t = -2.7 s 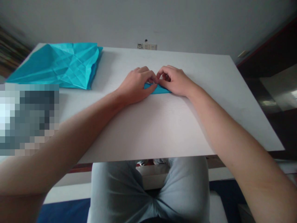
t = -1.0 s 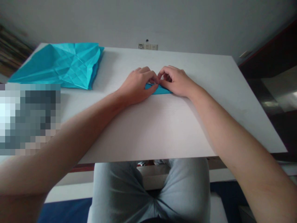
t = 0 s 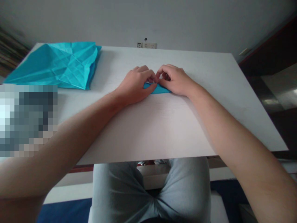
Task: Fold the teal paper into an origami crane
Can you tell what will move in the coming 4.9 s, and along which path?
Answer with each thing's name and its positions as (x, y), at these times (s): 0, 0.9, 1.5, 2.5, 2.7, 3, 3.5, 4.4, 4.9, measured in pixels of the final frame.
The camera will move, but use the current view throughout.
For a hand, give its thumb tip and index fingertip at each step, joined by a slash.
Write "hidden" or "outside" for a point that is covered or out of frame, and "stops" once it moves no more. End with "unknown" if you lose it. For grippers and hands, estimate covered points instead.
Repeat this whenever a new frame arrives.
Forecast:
folded teal origami paper: (157, 89) (157, 89) (158, 89) (159, 88) (158, 88) (158, 89) (158, 88) (162, 65) (162, 62)
left hand: (153, 86)/(156, 85) (153, 86)/(156, 85) (153, 86)/(156, 84) (153, 86)/(154, 84) (153, 86)/(154, 84) (153, 86)/(153, 84) (153, 85)/(155, 81) (157, 67)/(154, 66) (158, 68)/(151, 66)
right hand: (153, 82)/(155, 79) (155, 81)/(156, 79) (155, 82)/(156, 80) (155, 82)/(158, 80) (154, 82)/(158, 80) (155, 82)/(158, 80) (153, 78)/(159, 78) (153, 74)/(158, 76) (160, 64)/(163, 68)

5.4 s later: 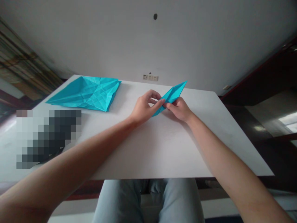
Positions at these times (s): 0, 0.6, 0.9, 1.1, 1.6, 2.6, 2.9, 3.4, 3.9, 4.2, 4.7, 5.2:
folded teal origami paper: (168, 99) (164, 93) (165, 93) (165, 93) (163, 95) (161, 94) (164, 93) (164, 93) (162, 94) (162, 95) (162, 97) (161, 98)
left hand: (164, 101)/(158, 100) (159, 98)/(156, 94) (158, 98)/(158, 97) (159, 97)/(157, 97) (161, 100)/(160, 98) (162, 105)/(160, 96) (163, 105)/(162, 97) (164, 104)/(162, 95) (167, 102)/(160, 95) (167, 103)/(158, 97) (163, 100)/(156, 99) (168, 100)/(158, 99)
right hand: (161, 103)/(164, 107) (158, 102)/(161, 98) (159, 102)/(161, 97) (159, 102)/(163, 100) (161, 100)/(167, 100) (163, 97)/(168, 96) (163, 97)/(167, 96) (163, 97)/(165, 89) (162, 98)/(165, 95) (160, 100)/(166, 98) (161, 98)/(163, 100) (161, 99)/(165, 101)

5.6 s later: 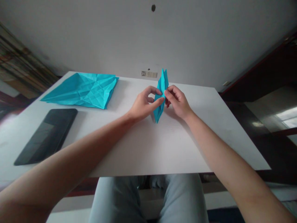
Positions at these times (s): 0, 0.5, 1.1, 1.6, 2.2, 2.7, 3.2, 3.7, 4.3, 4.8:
left hand: (167, 101)/(158, 95) (161, 106)/(159, 98) (160, 100)/(154, 98) (163, 97)/(155, 97) (160, 94)/(152, 85) (162, 94)/(157, 91) (161, 94)/(158, 95) (162, 93)/(157, 93) (162, 92)/(158, 95) (165, 100)/(161, 90)
right hand: (163, 91)/(166, 96) (162, 91)/(166, 96) (156, 99)/(162, 99) (159, 95)/(164, 97) (160, 95)/(163, 91) (161, 93)/(162, 90) (163, 93)/(164, 94) (162, 92)/(164, 92) (163, 93)/(162, 94) (160, 96)/(161, 91)

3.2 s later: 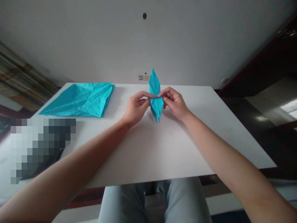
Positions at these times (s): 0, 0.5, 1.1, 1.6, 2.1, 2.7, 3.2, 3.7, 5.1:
left hand: (156, 98)/(153, 99) (157, 97)/(152, 97) (156, 96)/(154, 99) (160, 104)/(156, 94) (156, 96)/(149, 96) (155, 97)/(149, 95) (160, 100)/(158, 100) (162, 102)/(158, 100) (160, 98)/(154, 106)
right hand: (158, 97)/(159, 98) (156, 96)/(159, 96) (158, 97)/(157, 98) (155, 100)/(157, 95) (156, 97)/(161, 100) (157, 99)/(162, 90) (156, 100)/(163, 91) (158, 95)/(159, 92) (163, 87)/(170, 92)

